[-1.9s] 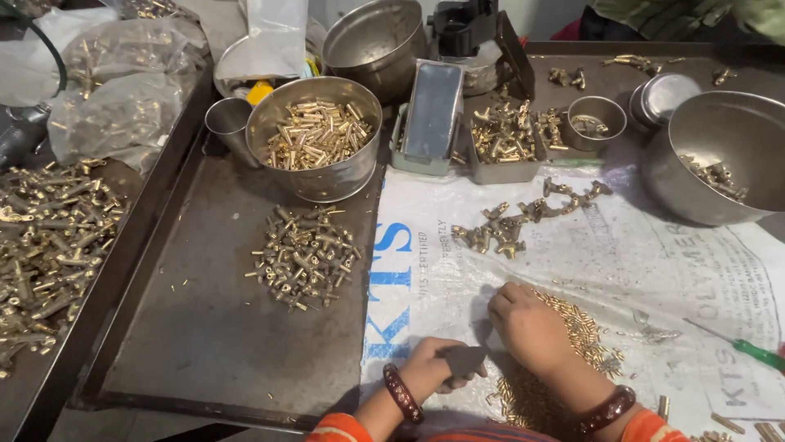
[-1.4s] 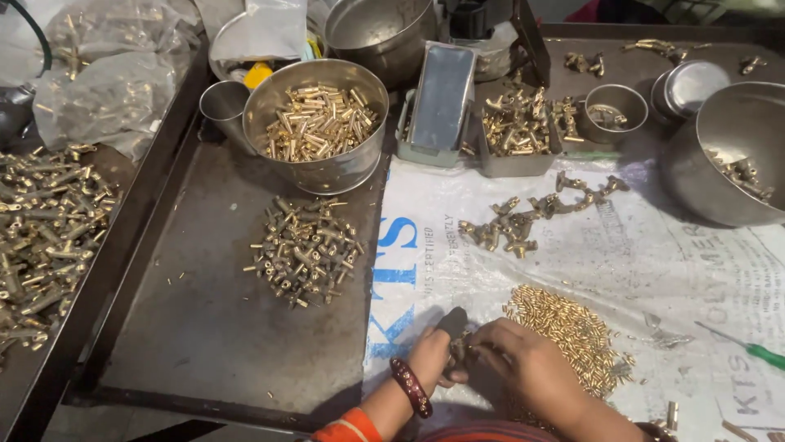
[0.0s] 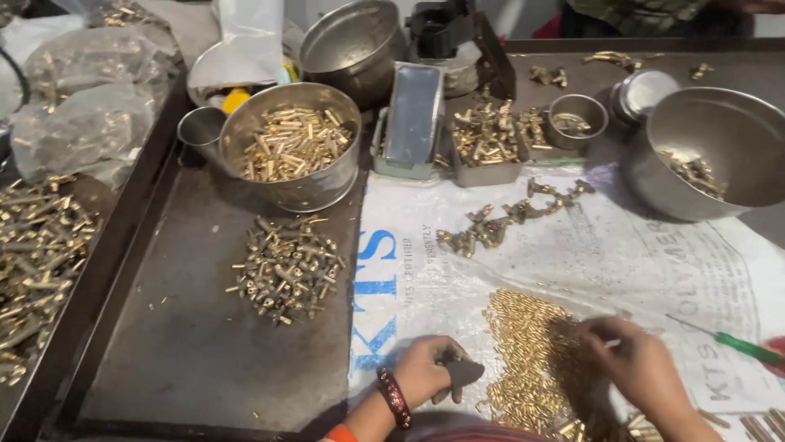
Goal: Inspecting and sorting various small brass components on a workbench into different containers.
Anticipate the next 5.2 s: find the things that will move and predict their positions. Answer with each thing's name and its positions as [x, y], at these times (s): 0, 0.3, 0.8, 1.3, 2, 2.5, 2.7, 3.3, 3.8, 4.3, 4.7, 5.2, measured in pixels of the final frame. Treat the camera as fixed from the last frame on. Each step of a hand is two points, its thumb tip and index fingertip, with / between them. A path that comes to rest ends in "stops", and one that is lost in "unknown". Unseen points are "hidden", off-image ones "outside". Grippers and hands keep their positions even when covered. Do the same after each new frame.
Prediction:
dark flat pad: [464, 372] [479, 380] [475, 383] [472, 379] [476, 379] [467, 361] [460, 353] [440, 327] [442, 328] [452, 349] [447, 362] [443, 364]
handful of small brass fittings: [449, 357] [472, 363] [467, 365] [461, 361] [472, 361] [456, 389] [453, 385] [443, 363] [447, 361] [446, 381] stops
cluster of dark flanged brass fittings: [505, 221] [505, 221] [505, 221] [505, 221] [505, 221] [505, 221] [505, 221] [505, 221] [505, 221] [505, 221] [507, 217] [458, 236]
left hand: [471, 371]/[468, 366] [478, 379]/[490, 365] [473, 382]/[475, 370] [462, 380]/[485, 374] [464, 383]/[475, 358] [475, 361]/[476, 378] [471, 356]/[479, 378] [446, 317]/[456, 353] [445, 320]/[455, 325] [461, 342]/[463, 364] [457, 358]/[453, 367] [453, 360]/[452, 364]
right hand: [575, 339]/[578, 331] [539, 372]/[541, 365] [487, 365]/[488, 356] [635, 399]/[648, 395] [494, 349]/[484, 341] [487, 367]/[475, 348] [490, 354]/[481, 337] [487, 319]/[490, 308] [463, 350]/[465, 339] [480, 314]/[479, 314] [566, 191]/[590, 176] [487, 242]/[481, 231]

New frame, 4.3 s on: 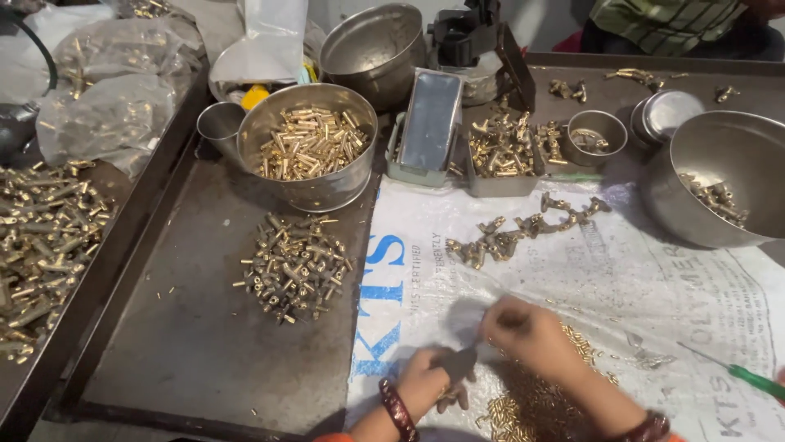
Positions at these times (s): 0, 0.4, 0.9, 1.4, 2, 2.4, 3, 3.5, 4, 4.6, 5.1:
dark flat pad: [457, 363] [452, 376] [448, 378] [448, 367] [467, 391] [476, 407] [469, 407] [469, 409] [467, 407] [465, 406] [470, 410]
handful of small brass fittings: [450, 395] [448, 394] [445, 392] [443, 390] [458, 375] [472, 392] [469, 391] [458, 393] [459, 392] [448, 425] [467, 394]
cluster of dark flanged brass fittings: [518, 231] [521, 232] [470, 250] [472, 265] [465, 259] stops
left hand: [468, 357]/[468, 379] [462, 373]/[458, 382] [458, 375]/[457, 378] [450, 368]/[458, 369] [466, 396]/[466, 372] [472, 408]/[483, 402] [471, 402]/[482, 387] [466, 409]/[480, 400] [480, 405]/[487, 404] [466, 405]/[478, 402] [467, 411]/[479, 401]
right hand: [488, 330]/[488, 329] [584, 209]/[609, 195] [499, 257]/[494, 245] [504, 300]/[494, 273] [538, 383]/[546, 372] [536, 407]/[538, 390] [501, 395]/[496, 373] [516, 408]/[507, 382] [589, 439]/[605, 428] [598, 397]/[611, 393] [494, 402]/[482, 377]

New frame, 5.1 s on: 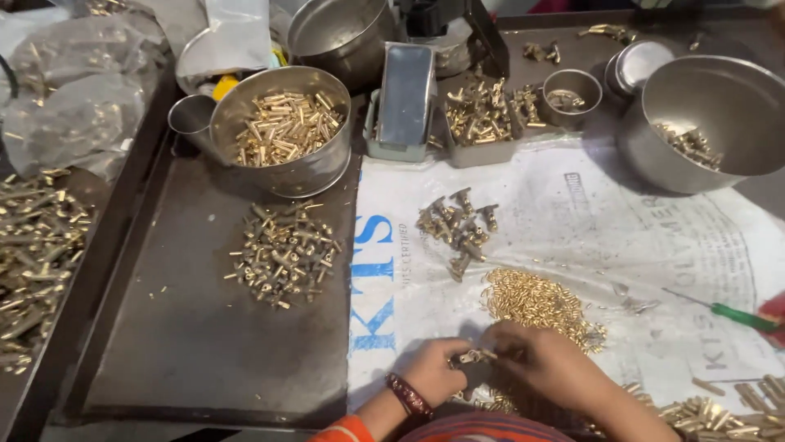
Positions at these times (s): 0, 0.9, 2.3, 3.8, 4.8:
dark flat pad: [476, 372] [468, 360] [446, 323] [449, 342] [469, 348]
handful of small brass fittings: [472, 357] [450, 394] [444, 368] [437, 329] [457, 336]
left hand: [473, 374]/[484, 363] [480, 361]/[485, 372] [449, 322]/[464, 334] [458, 343]/[454, 316] [472, 348]/[481, 344]
right hand: [499, 361]/[485, 339] [488, 368]/[479, 350] [468, 349]/[468, 339] [467, 312]/[463, 297] [555, 304]/[551, 291]

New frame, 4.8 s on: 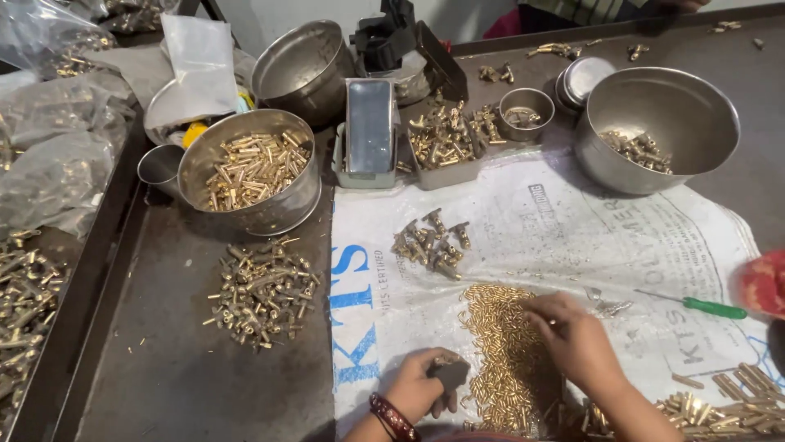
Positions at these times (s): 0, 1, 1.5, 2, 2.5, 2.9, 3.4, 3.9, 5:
dark flat pad: [451, 373] [450, 388] [450, 379] [453, 381] [460, 385] [443, 368] [427, 352] [431, 344] [442, 359]
handful of small brass fittings: [439, 362] [441, 373] [443, 366] [445, 366] [455, 367] [447, 393] [435, 375] [432, 383] [444, 386]
left hand: [454, 372]/[463, 368] [446, 391]/[460, 372] [455, 379]/[465, 372] [455, 383]/[465, 368] [450, 390]/[465, 373] [450, 366]/[458, 385] [437, 343]/[451, 374] [429, 349]/[443, 359] [444, 362]/[450, 341]
right hand: [529, 320]/[524, 307] [464, 378]/[461, 368] [601, 400]/[597, 379] [484, 344]/[477, 334] [467, 355]/[463, 351] [482, 302]/[475, 294] [461, 310]/[460, 303] [445, 370]/[445, 360] [456, 316]/[454, 298]

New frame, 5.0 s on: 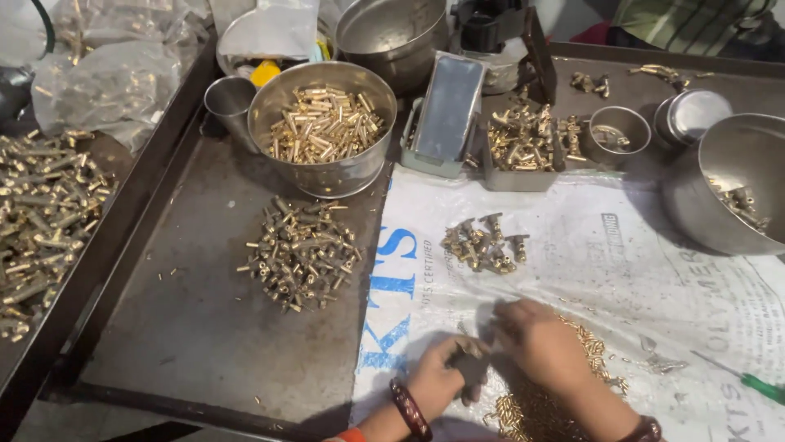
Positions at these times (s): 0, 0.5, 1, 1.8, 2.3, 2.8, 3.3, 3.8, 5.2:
dark flat pad: [471, 366] [476, 391] [466, 383] [469, 388] [470, 397] [473, 389] [477, 394] [464, 370] [459, 345]
handful of small brass fittings: [467, 393] [478, 373] [472, 363] [469, 373] [470, 384] [471, 373] [477, 377] [459, 395] [450, 387]
left hand: [472, 370]/[482, 349] [473, 393]/[485, 378] [473, 382]/[479, 366] [464, 391]/[483, 381] [465, 400]/[484, 385] [479, 390]/[486, 382] [469, 397]/[485, 379] [474, 368]/[476, 392] [456, 350]/[463, 353]
right hand: [497, 327]/[498, 308] [491, 383]/[488, 366] [573, 388]/[570, 363] [594, 385]/[588, 365] [495, 350]/[487, 330] [497, 345]/[492, 333] [500, 366]/[491, 365] [495, 372]/[489, 364] [477, 377]/[481, 366]

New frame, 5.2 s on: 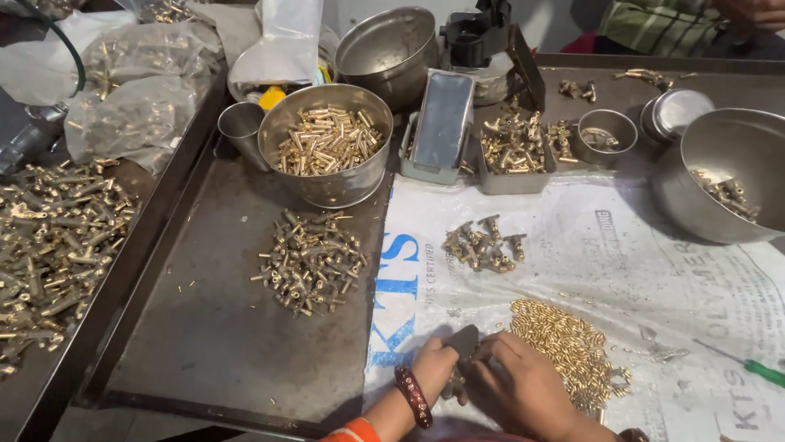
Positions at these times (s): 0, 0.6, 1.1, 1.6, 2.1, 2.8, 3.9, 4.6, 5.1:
dark flat pad: [462, 341] [467, 353] [471, 371] [470, 382] [493, 393] [494, 390] [479, 400] [458, 372] [444, 348]
handful of small brass fittings: [455, 383] [461, 384] [456, 395] [452, 407] [489, 374] [486, 375] [476, 384] [454, 402] [451, 384]
left hand: [459, 346]/[466, 350] [477, 349]/[486, 366] [478, 366]/[488, 360] [476, 383]/[479, 386] [491, 397]/[506, 382] [492, 394]/[502, 379] [481, 404]/[494, 395] [470, 366]/[477, 384] [450, 338]/[467, 375]
right hand: [479, 368]/[482, 357] [519, 263]/[521, 242] [498, 338]/[493, 318] [484, 339]/[485, 324] [528, 388]/[519, 377] [593, 393]/[592, 367] [503, 373]/[493, 364] [522, 374]/[513, 358] [516, 375]/[505, 358]

